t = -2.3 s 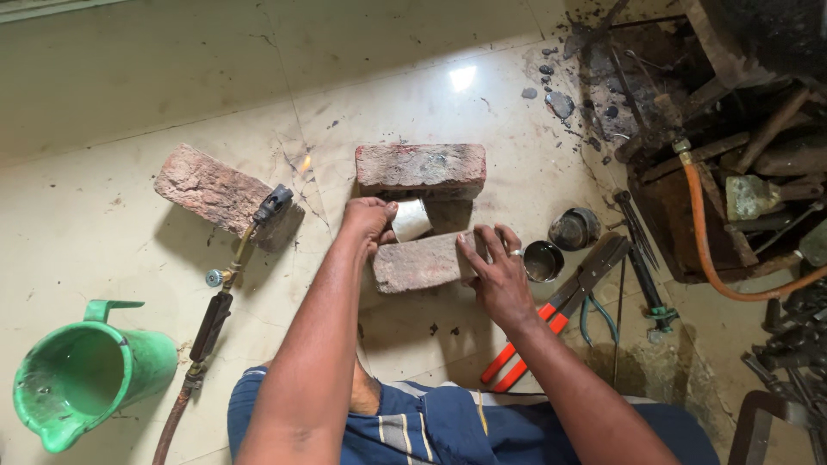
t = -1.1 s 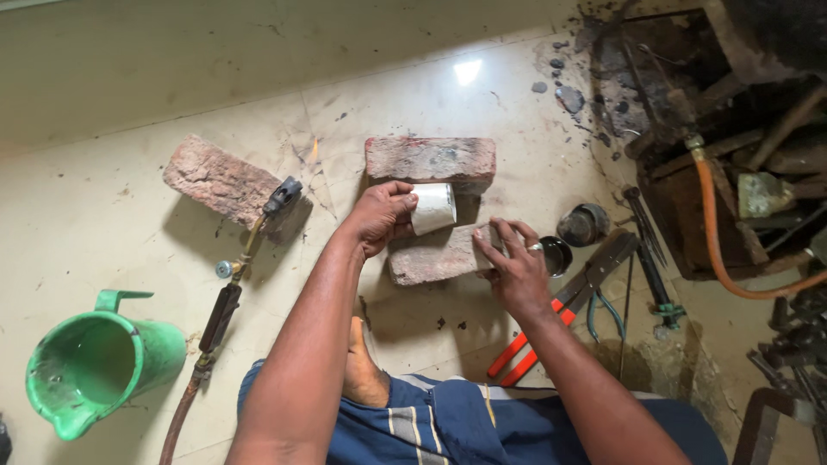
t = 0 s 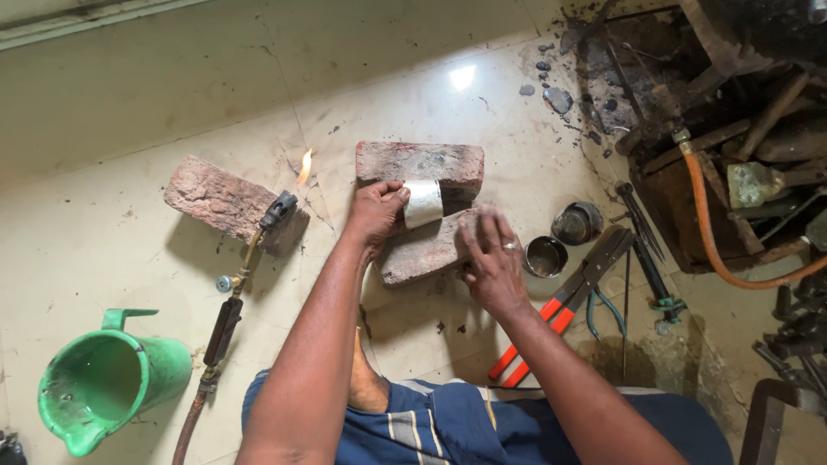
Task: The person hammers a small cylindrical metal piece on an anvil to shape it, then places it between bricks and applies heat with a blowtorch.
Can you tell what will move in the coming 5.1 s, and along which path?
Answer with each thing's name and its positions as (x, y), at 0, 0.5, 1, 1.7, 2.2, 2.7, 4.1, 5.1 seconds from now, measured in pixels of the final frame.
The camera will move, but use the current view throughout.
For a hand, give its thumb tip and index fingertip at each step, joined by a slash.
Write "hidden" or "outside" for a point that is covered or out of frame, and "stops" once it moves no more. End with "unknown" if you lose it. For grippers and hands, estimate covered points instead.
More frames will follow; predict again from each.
small silver metal cylinder: (423, 203) (422, 202) (421, 200) (421, 200) (421, 200) (421, 200) (436, 194) (443, 194)
left hand: (408, 190)/(409, 188) (412, 191)/(411, 194) (318, 299)/(308, 290) (410, 284)/(368, 202) (406, 279)/(362, 203) (360, 295)/(302, 243) (425, 195)/(421, 186) (431, 193)/(428, 181)
right hand: (461, 277)/(462, 221) (457, 284)/(488, 227) (532, 287)/(542, 277) (549, 315)/(557, 294) (545, 318)/(554, 296) (581, 305)/(587, 292) (606, 306)/(611, 298) (601, 306)/(605, 297)

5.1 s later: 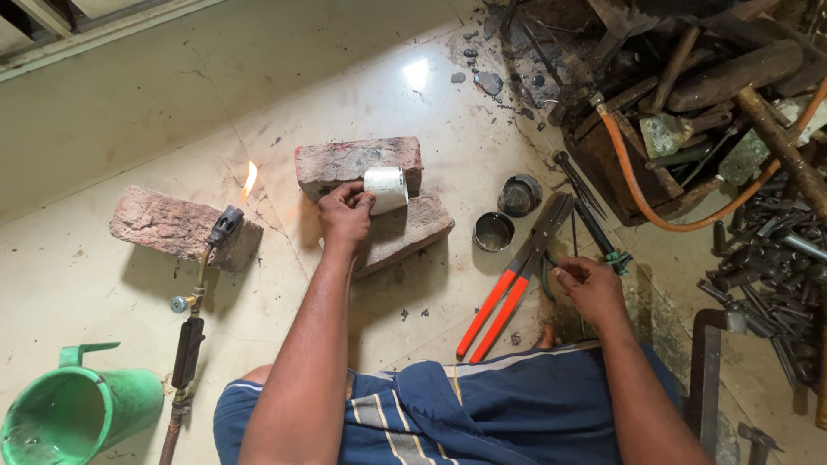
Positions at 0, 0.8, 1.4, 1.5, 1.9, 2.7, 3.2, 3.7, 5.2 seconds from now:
steel tweezers: (588, 192) (588, 192) (588, 192) (588, 192) (588, 192) (591, 222) (538, 238) (498, 254) (487, 273)
black-handled tool with green fitting: (601, 240) (601, 240) (602, 240) (603, 240) (598, 230) (579, 257) stops
left hand: (376, 190)/(373, 179) (320, 236)/(310, 221) (266, 382)/(249, 366) (268, 379)/(251, 363) (270, 373)/(253, 359) (263, 372)/(245, 369) (271, 370)/(257, 368) stops
right hand: (557, 272)/(561, 263) (581, 267)/(581, 261) (627, 253)/(624, 249) (629, 256)/(627, 252) (610, 233)/(609, 220) (603, 227)/(601, 215) (564, 256)/(559, 236) (518, 257)/(506, 258) (503, 274)/(496, 272)

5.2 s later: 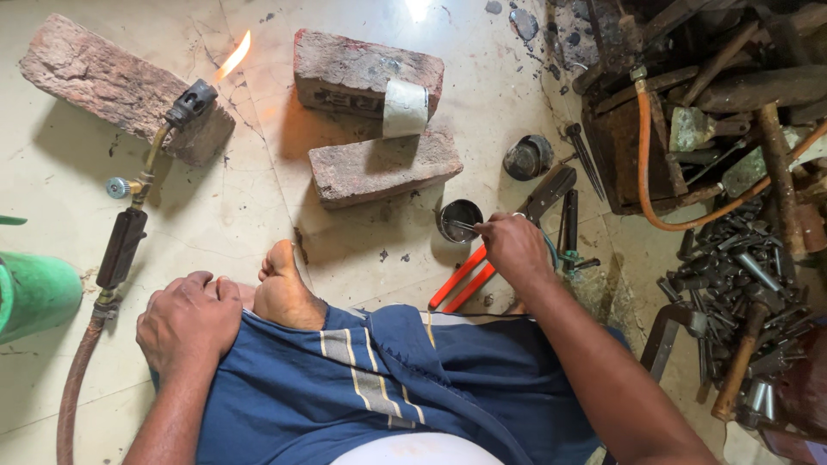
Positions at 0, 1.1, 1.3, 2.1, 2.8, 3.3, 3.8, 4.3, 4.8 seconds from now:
steel tweezers: (474, 229) (455, 107) (441, 100) (444, 101) (454, 103) (462, 106) (504, 132) (484, 221) (461, 105)
right hand: (487, 234)/(479, 230) (482, 116)/(469, 111) (470, 108)/(457, 107) (471, 111)/(462, 106) (486, 108)/(474, 105) (492, 112)/(483, 109) (535, 149)/(530, 140) (511, 228)/(494, 221) (493, 114)/(482, 109)

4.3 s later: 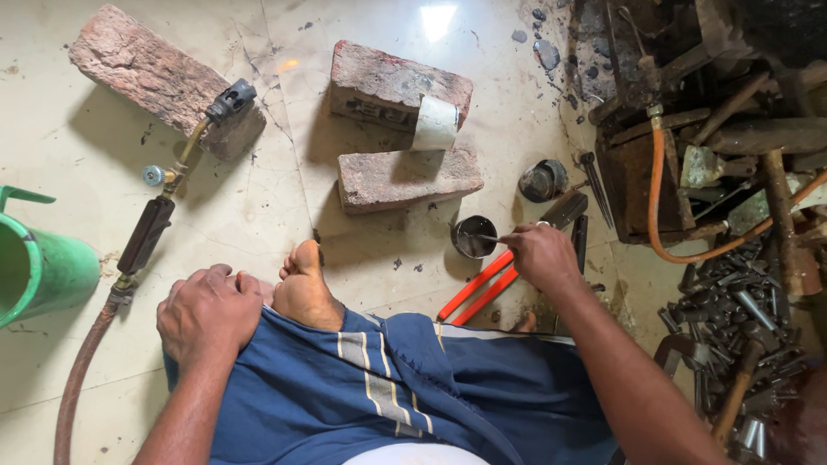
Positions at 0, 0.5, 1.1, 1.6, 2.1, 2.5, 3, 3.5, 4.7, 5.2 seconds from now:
steel tweezers: (495, 239) (488, 126) (481, 123) (488, 121) (488, 120) (482, 126) (480, 125) (480, 125) (508, 249) (510, 246)
left hand: (243, 276)/(227, 275) (245, 276)/(229, 276) (248, 276)/(233, 279) (247, 276)/(232, 280) (247, 276)/(232, 279) (248, 276)/(233, 280) (247, 276)/(233, 281) (248, 276)/(232, 280) (172, 250)/(97, 202) (163, 217)/(138, 209)
right hand: (520, 248)/(504, 240) (516, 137)/(506, 131) (507, 133)/(498, 128) (512, 132)/(505, 126) (513, 130)/(504, 126) (511, 137)/(502, 130) (509, 134)/(501, 128) (508, 133)/(501, 128) (517, 266)/(523, 259) (513, 251)/(525, 240)

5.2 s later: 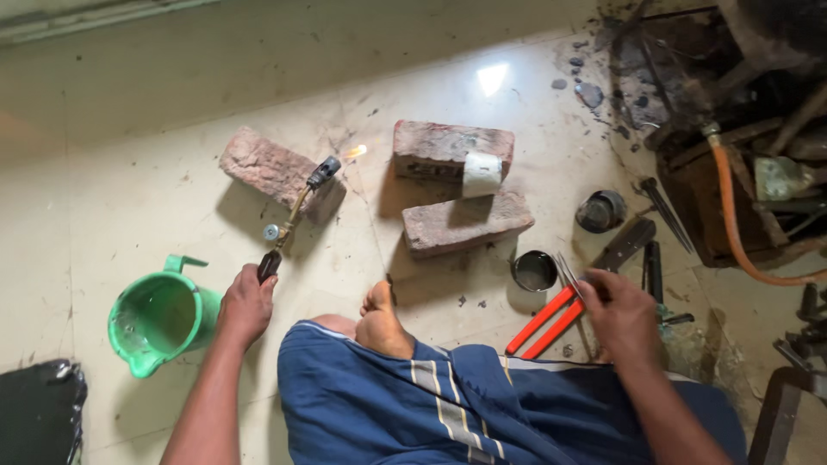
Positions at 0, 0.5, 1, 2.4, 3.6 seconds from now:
gas blowtorch with black handle: (280, 242) (413, 252) (432, 265) (427, 264) (421, 268)
steel tweezers: (571, 279) (591, 300) stops
left hand: (276, 275)/(260, 271) (370, 327)/(369, 272) (388, 326)/(389, 278) stops
right hand: (577, 285)/(589, 272) (378, 247)/(404, 253) (427, 245)/(428, 238) (416, 257)/(428, 254) (409, 257)/(421, 256)

